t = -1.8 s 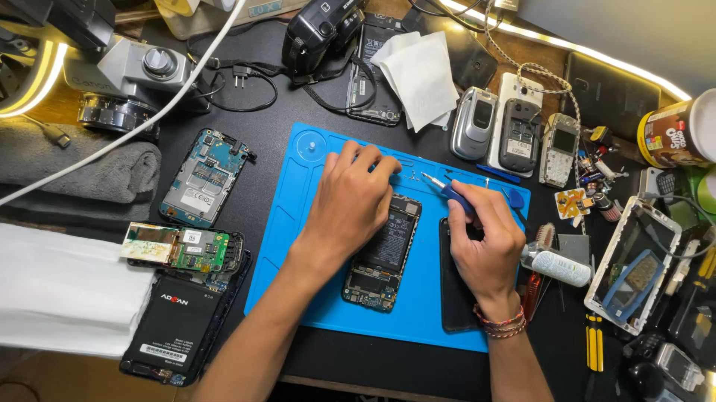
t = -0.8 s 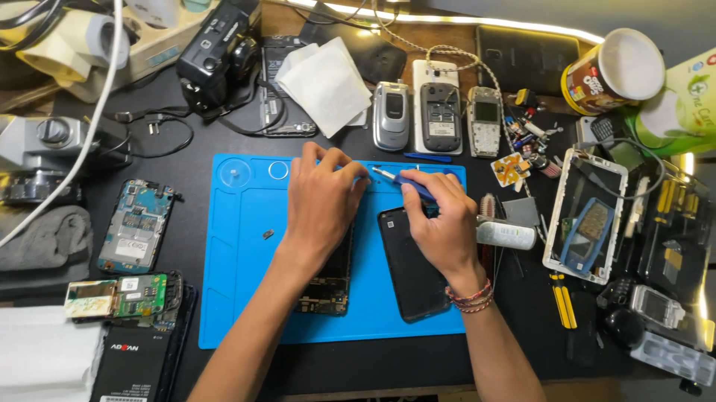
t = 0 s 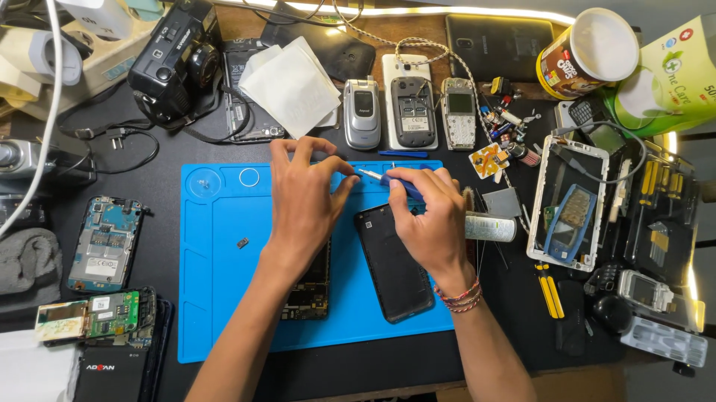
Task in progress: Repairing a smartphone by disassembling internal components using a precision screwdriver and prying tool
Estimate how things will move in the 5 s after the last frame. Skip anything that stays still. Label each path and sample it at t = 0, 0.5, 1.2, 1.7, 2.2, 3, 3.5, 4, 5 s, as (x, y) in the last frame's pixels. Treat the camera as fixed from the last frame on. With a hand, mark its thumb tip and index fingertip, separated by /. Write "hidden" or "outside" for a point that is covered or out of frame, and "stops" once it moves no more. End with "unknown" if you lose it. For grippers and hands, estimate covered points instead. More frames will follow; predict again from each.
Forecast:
blue-handled precision screwdriver: (399, 185) (363, 199) (343, 206) (347, 208) (352, 209) (355, 204) (354, 205) (354, 209) (354, 214)
left hand: (348, 178)/(345, 175) (295, 180)/(296, 178) (301, 199)/(305, 190) (303, 201)/(305, 193) (309, 202)/(303, 195) (297, 197)/(299, 192) (296, 195)/(299, 186) (303, 205)/(298, 179) (301, 209)/(300, 186)
right hand: (395, 178)/(387, 175) (353, 195)/(348, 184) (339, 203)/(331, 192) (344, 204)/(336, 193) (347, 204)/(338, 196) (355, 200)/(345, 191) (354, 202)/(345, 191) (353, 204)/(346, 196) (350, 209)/(342, 204)

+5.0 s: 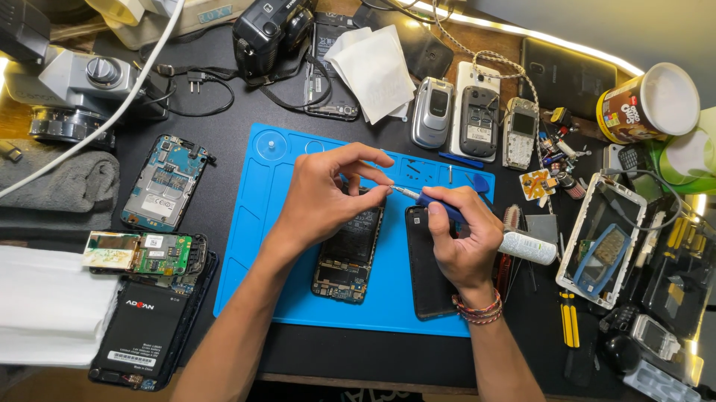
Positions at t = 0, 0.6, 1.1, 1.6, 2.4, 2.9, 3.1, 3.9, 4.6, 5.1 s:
blue-handled precision screwdriver: (436, 203) (436, 204) (432, 203) (439, 200) (437, 201) (428, 196) (418, 184) (419, 183) (406, 190) (396, 196)
left hand: (384, 188)/(392, 165) (382, 188)/(395, 169) (380, 189)/(399, 166) (385, 187)/(391, 173) (386, 186)/(388, 187) (340, 172)/(343, 162) (327, 177)/(322, 162) (375, 189)/(345, 159) stops
right hand: (434, 197)/(425, 191) (432, 194)/(422, 189) (431, 193)/(416, 195) (442, 188)/(425, 190) (434, 191)/(420, 188) (418, 202)/(421, 188) (410, 192)/(407, 178) (415, 194)/(408, 184) (401, 202)/(396, 191) (389, 209)/(387, 194)

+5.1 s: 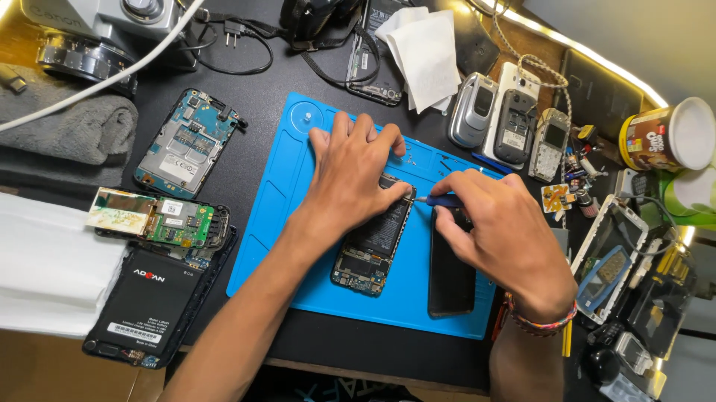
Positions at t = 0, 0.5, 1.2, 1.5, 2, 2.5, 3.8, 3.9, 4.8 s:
blue-handled precision screwdriver: (447, 201) (445, 198) (427, 203) (429, 204) (422, 204) (427, 203) (426, 203) (424, 205) (429, 206)
left hand: (410, 189)/(395, 154) (405, 189)/(392, 153) (395, 186)/(381, 160) (395, 184)/(381, 160) (391, 185)/(377, 161) (394, 184)/(379, 160) (395, 184)/(382, 161) stops
right hand: (439, 213)/(438, 197) (429, 210)/(438, 199) (422, 204)/(436, 198) (424, 207)/(447, 201) (420, 197)/(437, 201) (415, 216)/(425, 196) (423, 202)/(437, 205) (420, 200)/(435, 206) (430, 210)/(437, 205)

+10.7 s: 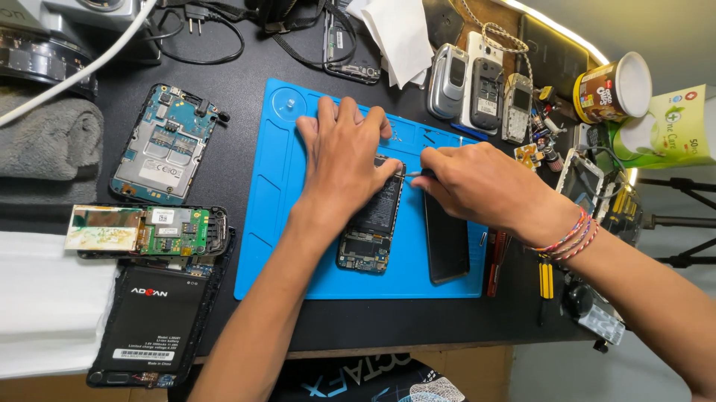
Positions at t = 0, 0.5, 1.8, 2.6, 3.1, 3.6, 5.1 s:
right hand: (424, 181)/(429, 172) (429, 176)/(436, 185) (425, 174)/(433, 178) (425, 185)/(434, 174) (427, 177)/(433, 175) (429, 177)/(435, 176) (424, 179)/(432, 190)

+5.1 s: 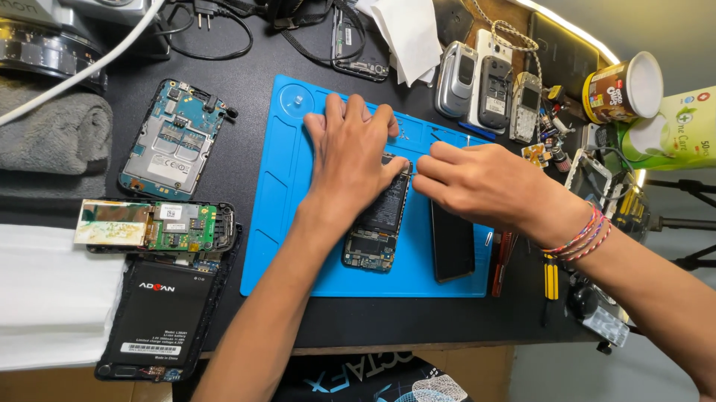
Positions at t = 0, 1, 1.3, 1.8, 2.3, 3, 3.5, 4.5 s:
blue-handled precision screwdriver: (425, 173) (430, 173) (427, 174) (431, 174) (443, 175) (444, 176) (443, 177) (422, 176)
right hand: (431, 178)/(439, 188) (431, 177)/(437, 173) (431, 177)/(439, 178) (433, 180)/(439, 180) (431, 181)/(437, 177) stops

